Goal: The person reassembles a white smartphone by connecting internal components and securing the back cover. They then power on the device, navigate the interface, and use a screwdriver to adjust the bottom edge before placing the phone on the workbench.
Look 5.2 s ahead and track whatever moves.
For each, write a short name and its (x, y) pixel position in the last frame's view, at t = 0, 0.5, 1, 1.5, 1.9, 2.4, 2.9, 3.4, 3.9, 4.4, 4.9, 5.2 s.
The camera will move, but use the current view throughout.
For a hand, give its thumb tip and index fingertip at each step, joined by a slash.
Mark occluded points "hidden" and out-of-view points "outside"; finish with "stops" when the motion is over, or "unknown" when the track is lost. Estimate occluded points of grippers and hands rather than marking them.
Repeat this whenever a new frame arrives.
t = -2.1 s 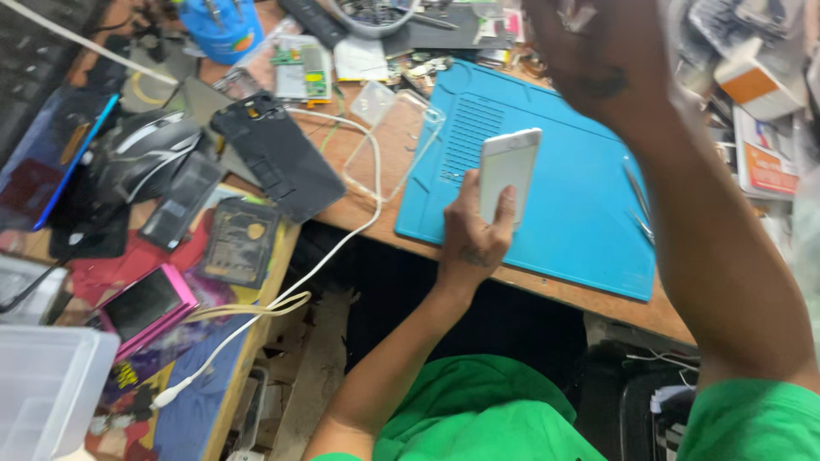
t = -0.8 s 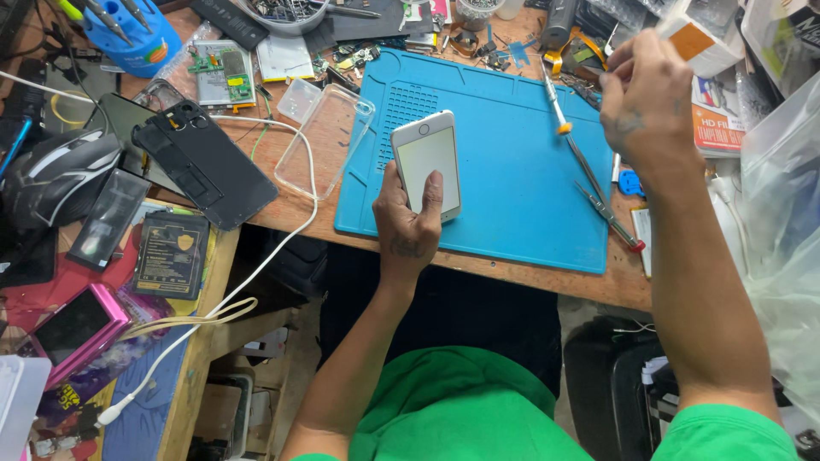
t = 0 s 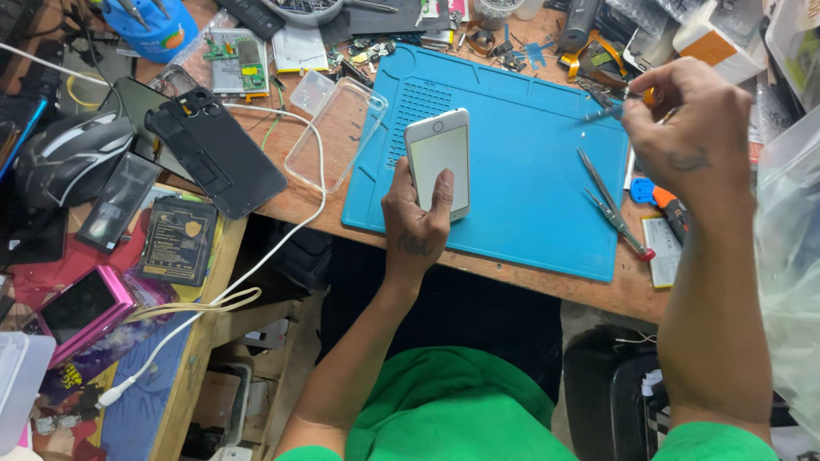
white smartphone: (439, 164) (460, 183) (337, 265) (308, 262) (287, 258) (280, 257) (315, 224) (435, 183) (485, 182) stops
silver screwdriver with orange cap: (618, 108) (538, 126) (380, 124) (341, 122) (335, 123) (338, 123) (404, 112) (577, 137) (586, 147) stops
left hand: (448, 172)/(442, 169) (455, 195)/(444, 185) (342, 268)/(329, 254) (308, 271)/(299, 252) (289, 264)/(265, 245) (283, 263)/(257, 245) (314, 232)/(223, 199) (447, 178)/(457, 158) (523, 189)/(521, 169) (512, 183)/(508, 177) stops
right hand: (631, 107)/(635, 92) (517, 135)/(549, 74) (367, 137)/(393, 77) (330, 137)/(339, 74) (324, 137)/(333, 73) (325, 139)/(336, 74) (387, 127)/(424, 62) (556, 138)/(611, 99) (569, 149)/(618, 110) (563, 151)/(615, 112) stops

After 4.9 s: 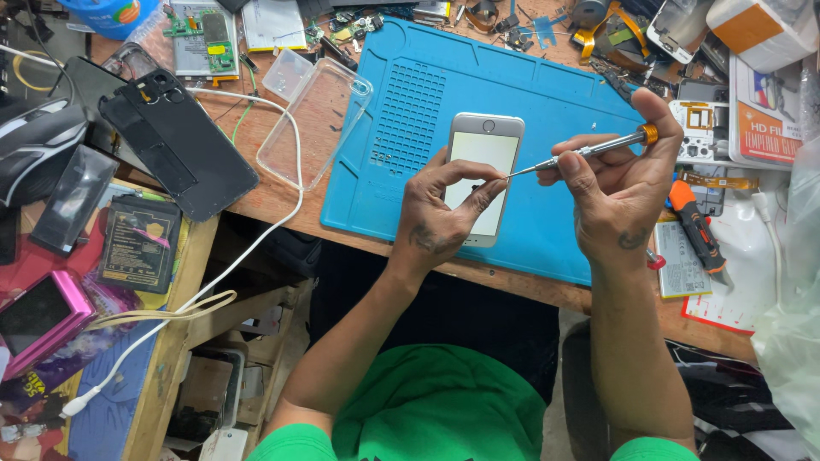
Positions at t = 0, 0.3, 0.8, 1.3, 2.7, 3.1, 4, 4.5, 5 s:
white smartphone: (480, 179) (480, 179) (480, 179) (482, 180) (510, 210) (510, 207) (512, 208) stops
silver screwdriver with orange cap: (589, 151) (589, 152) (581, 156) (593, 152) (705, 188) (708, 186) (699, 185) (695, 188) (676, 170)
left hand: (505, 189)/(503, 180) (504, 189)/(501, 180) (500, 185)/(495, 178) (505, 193)/(502, 179) (509, 225)/(528, 227) stops
right hand: (567, 155)/(635, 108) (565, 155)/(635, 109) (560, 158)/(629, 116) (581, 154)/(650, 109) (631, 205)/outside (636, 209)/outside (628, 206)/outside (617, 207)/(816, 114) (594, 199)/(726, 100)

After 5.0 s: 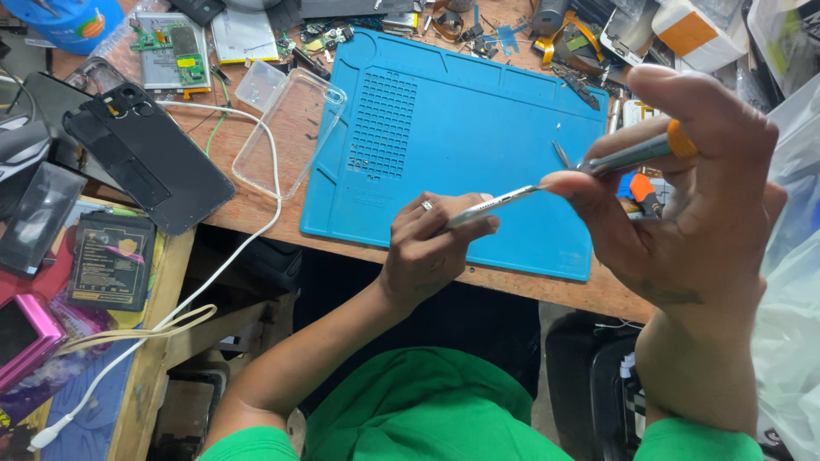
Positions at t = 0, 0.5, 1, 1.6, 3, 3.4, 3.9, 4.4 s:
white smartphone: (489, 206) (487, 204) (491, 206) (472, 211) (476, 215) (479, 216) (479, 211) (467, 183)
silver screwdriver with orange cap: (628, 156) (618, 155) (622, 157) (594, 176) (564, 208) (573, 201) (574, 191) (626, 178)
left hand: (481, 219)/(500, 218) (480, 217)/(501, 218) (478, 217)/(501, 220) (483, 225)/(495, 225) (484, 223)/(497, 227) (479, 224)/(500, 226) (481, 216)/(500, 218) (500, 190)/(493, 171)
right hand: (559, 188)/(664, 91) (554, 182)/(652, 100) (554, 186)/(645, 97) (541, 200)/(631, 98) (522, 211)/(585, 147) (524, 213)/(601, 141) (520, 205)/(613, 131) (579, 183)/(724, 142)

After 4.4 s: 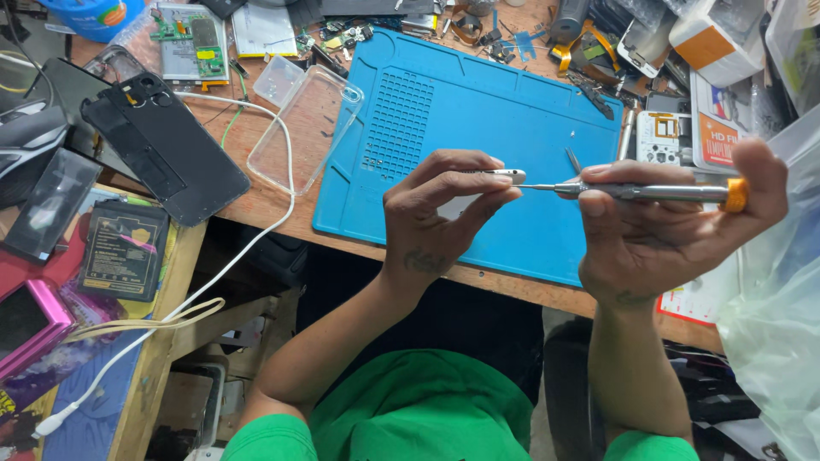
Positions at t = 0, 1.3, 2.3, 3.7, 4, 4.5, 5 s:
white smartphone: (479, 190) (482, 192) (482, 192) (478, 190) (479, 197) (477, 219) (477, 224)
silver screwdriver with orange cap: (641, 192) (637, 209) (636, 211) (634, 215) (665, 222) (660, 213) (629, 214)
left hand: (512, 198)/(507, 179) (518, 198)/(514, 181) (517, 200)/(513, 185) (517, 201)/(506, 182) (503, 194)/(499, 164) (488, 224)/(490, 202) (487, 230)/(490, 208)
right hand: (592, 195)/(743, 162) (588, 206)/(734, 188) (582, 212)/(720, 195) (579, 216)/(732, 199) (604, 218)/(774, 209) (590, 220)/(779, 177) (572, 235)/(742, 168)

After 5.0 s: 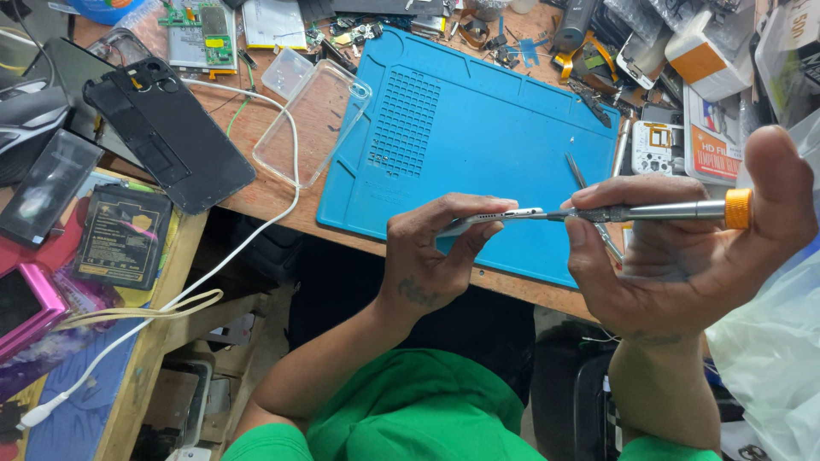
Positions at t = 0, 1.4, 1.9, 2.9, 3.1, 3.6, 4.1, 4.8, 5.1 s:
white smartphone: (489, 219) (480, 223) (479, 223) (482, 224) (479, 222) (478, 222) (482, 194) (485, 159) (521, 148)
silver screwdriver with orange cap: (643, 213) (595, 205) (587, 204) (595, 209) (595, 206) (581, 217) (704, 208) (596, 237) (611, 227)
left hand: (500, 225)/(503, 204) (501, 225)/(503, 207) (502, 224)/(505, 206) (502, 224)/(507, 207) (502, 224)/(504, 206) (500, 222)/(503, 205) (487, 186)/(486, 162) (432, 168)/(427, 143) (491, 204)/(460, 166)
right hand: (583, 233)/(759, 169) (542, 222)/(648, 138) (548, 223)/(629, 147) (557, 210)/(631, 150) (555, 206)/(632, 149) (541, 212)/(609, 146) (679, 208)/(740, 198) (584, 231)/(599, 223) (565, 216)/(545, 162)

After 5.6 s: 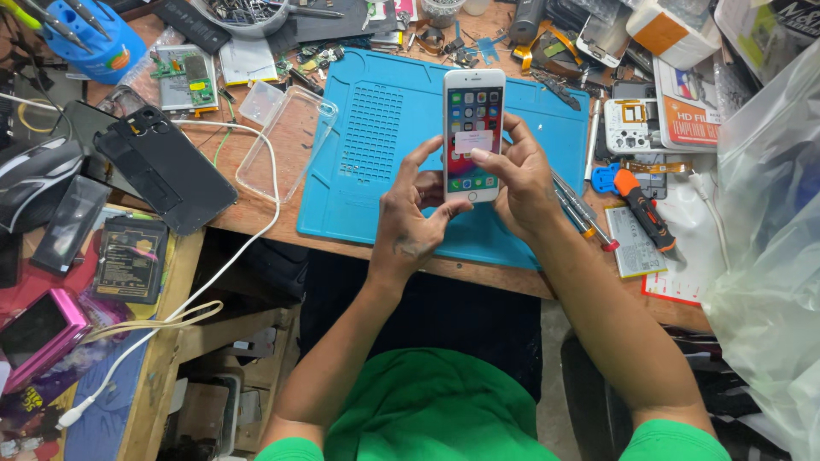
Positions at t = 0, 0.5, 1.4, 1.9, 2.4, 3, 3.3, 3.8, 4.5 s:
white smartphone: (473, 136) (468, 140) (474, 142) (469, 138) (464, 136) (462, 141) (464, 144) (457, 135) (452, 136)
left hand: (471, 203)/(440, 134) (469, 211)/(437, 133) (459, 209)/(441, 142) (463, 208)/(440, 149) (459, 206)/(442, 157) (462, 208)/(434, 148) (460, 211)/(436, 152) (448, 203)/(427, 146) (441, 203)/(421, 144)
right hand: (479, 153)/(484, 114) (487, 159)/(480, 121) (517, 118)/(472, 122) (515, 123)/(487, 113) (524, 124)/(485, 116) (474, 161)/(472, 125) (480, 156)/(475, 130) (472, 185)/(470, 118) (452, 197)/(463, 121)

